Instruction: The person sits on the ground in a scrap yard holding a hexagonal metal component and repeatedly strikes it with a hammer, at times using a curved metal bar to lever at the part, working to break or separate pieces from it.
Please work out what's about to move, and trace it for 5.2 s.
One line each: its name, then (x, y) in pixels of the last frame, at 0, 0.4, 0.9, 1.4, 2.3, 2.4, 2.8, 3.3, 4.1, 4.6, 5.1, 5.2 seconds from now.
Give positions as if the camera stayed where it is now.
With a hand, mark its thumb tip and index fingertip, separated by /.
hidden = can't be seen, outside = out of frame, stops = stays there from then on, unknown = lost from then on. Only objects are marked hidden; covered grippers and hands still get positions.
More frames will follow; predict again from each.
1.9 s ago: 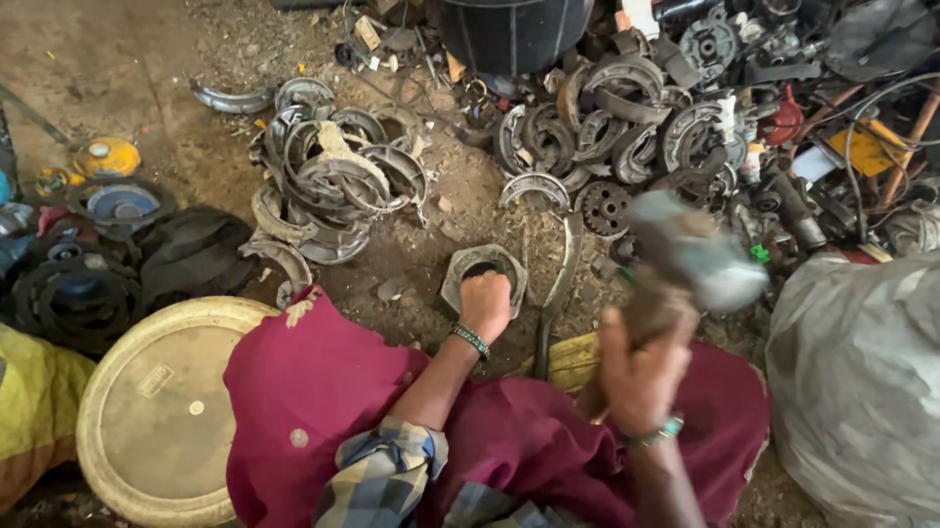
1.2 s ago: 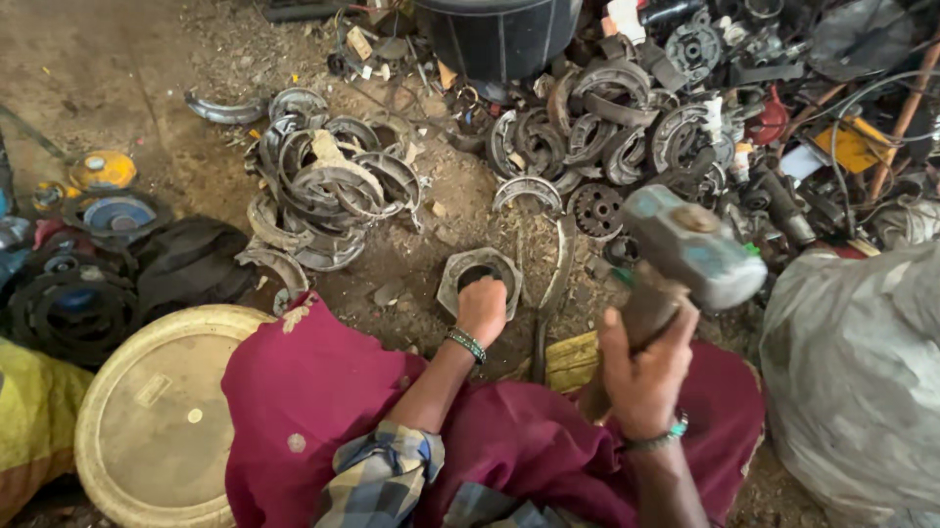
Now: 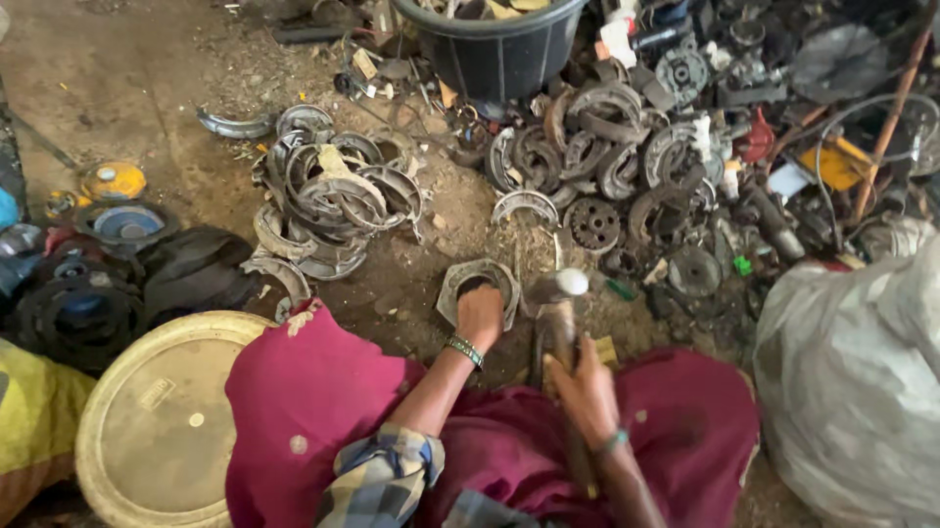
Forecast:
hammer with wooden handle: (562, 330) (688, 310) (600, 322) (548, 339) (548, 337) (565, 331) (668, 304) (642, 305) (639, 315) (552, 350) (681, 317) (594, 317)
right hand: (557, 355)/(576, 340) (622, 336)/(644, 330) (584, 354)/(607, 333) (535, 353)/(560, 331) (533, 358)/(556, 338) (553, 357)/(575, 343) (602, 323)/(620, 321) (605, 339)/(635, 321) (604, 347)/(634, 328) (536, 362)/(556, 342) (615, 343)/(658, 328) (563, 343)/(586, 327)

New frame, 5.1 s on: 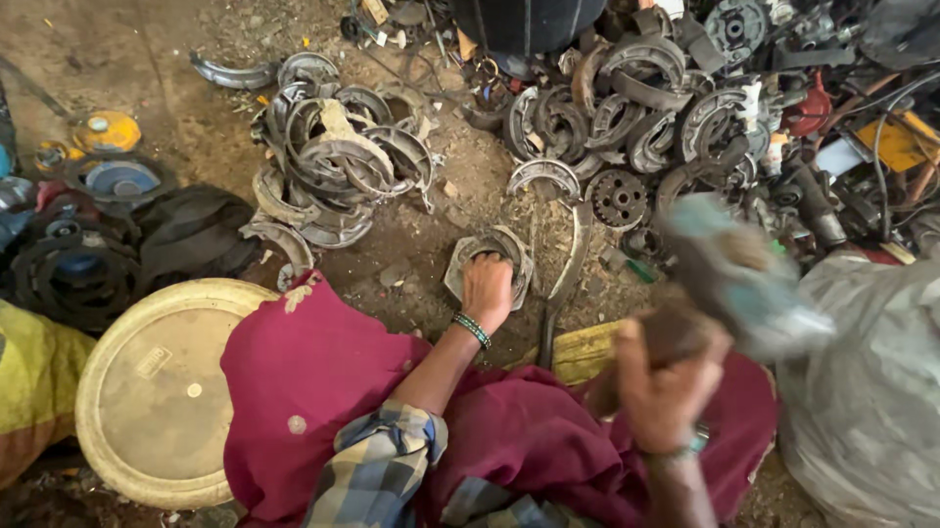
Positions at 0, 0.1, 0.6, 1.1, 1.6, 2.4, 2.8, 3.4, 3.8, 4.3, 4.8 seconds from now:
hammer with wooden handle: (705, 308) (609, 297) (574, 325) (550, 324) (547, 330) (546, 330) (547, 327) (673, 298) (564, 313) (627, 288) (696, 300)
curved metal brake shoe: (519, 251) (518, 251) (510, 245) (488, 247) (494, 271) (493, 275) (503, 272) (517, 266) stops
left hand: (506, 284)/(506, 277) (504, 281)/(506, 277) (493, 273)/(493, 272) (483, 221)/(469, 248) (492, 246)/(475, 262) (490, 299)/(471, 283) (491, 303)/(479, 294) (498, 286)/(496, 289) (499, 278)/(499, 279) (500, 284)/(499, 290) (496, 290)/(496, 292)
right hand: (630, 331)/(678, 317) (574, 322)/(599, 307) (563, 325)/(562, 326) (538, 323)/(536, 321) (534, 328)/(536, 321) (533, 326)/(533, 322) (533, 328)/(534, 325) (621, 336)/(661, 307) (547, 325)/(560, 305) (585, 318)/(613, 292) (636, 331)/(682, 306)

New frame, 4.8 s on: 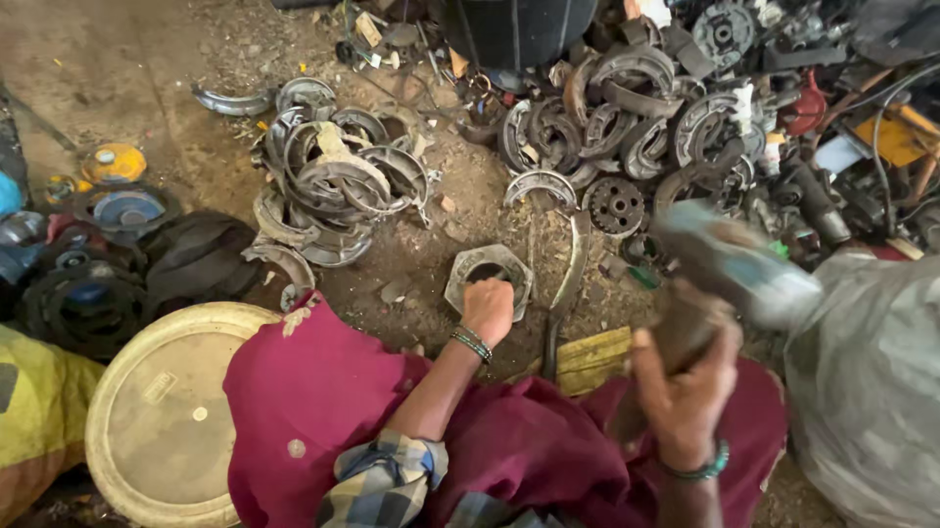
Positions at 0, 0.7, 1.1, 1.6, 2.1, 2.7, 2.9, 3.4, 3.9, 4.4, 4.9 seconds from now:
hammer with wooden handle: (698, 305) (654, 305) (562, 319) (735, 319) (603, 301) (569, 322) (617, 307) (563, 322) (763, 333) (590, 316) (556, 309)
curved metal brake shoe: (524, 280) (523, 278) (521, 274) (521, 274) (523, 265) (520, 264) (520, 262) (520, 264) (520, 261) stops
left hand: (500, 301)/(500, 302) (520, 314)/(505, 299) (507, 294)/(503, 292) (502, 296)/(502, 300) (512, 297)/(508, 295) (503, 285)/(503, 286) (505, 292)/(506, 293) (505, 289)/(505, 290) (507, 293)/(509, 295) (511, 293)/(510, 289) (508, 278)/(507, 285)
right hand: (638, 338)/(684, 312) (608, 339)/(650, 311) (548, 336)/(567, 316) (647, 328)/(701, 316) (583, 328)/(612, 306) (555, 346)/(577, 316) (599, 345)/(622, 324) (551, 352)/(570, 327) (672, 343)/(729, 326) (575, 346)/(600, 326) (547, 335)/(566, 318)

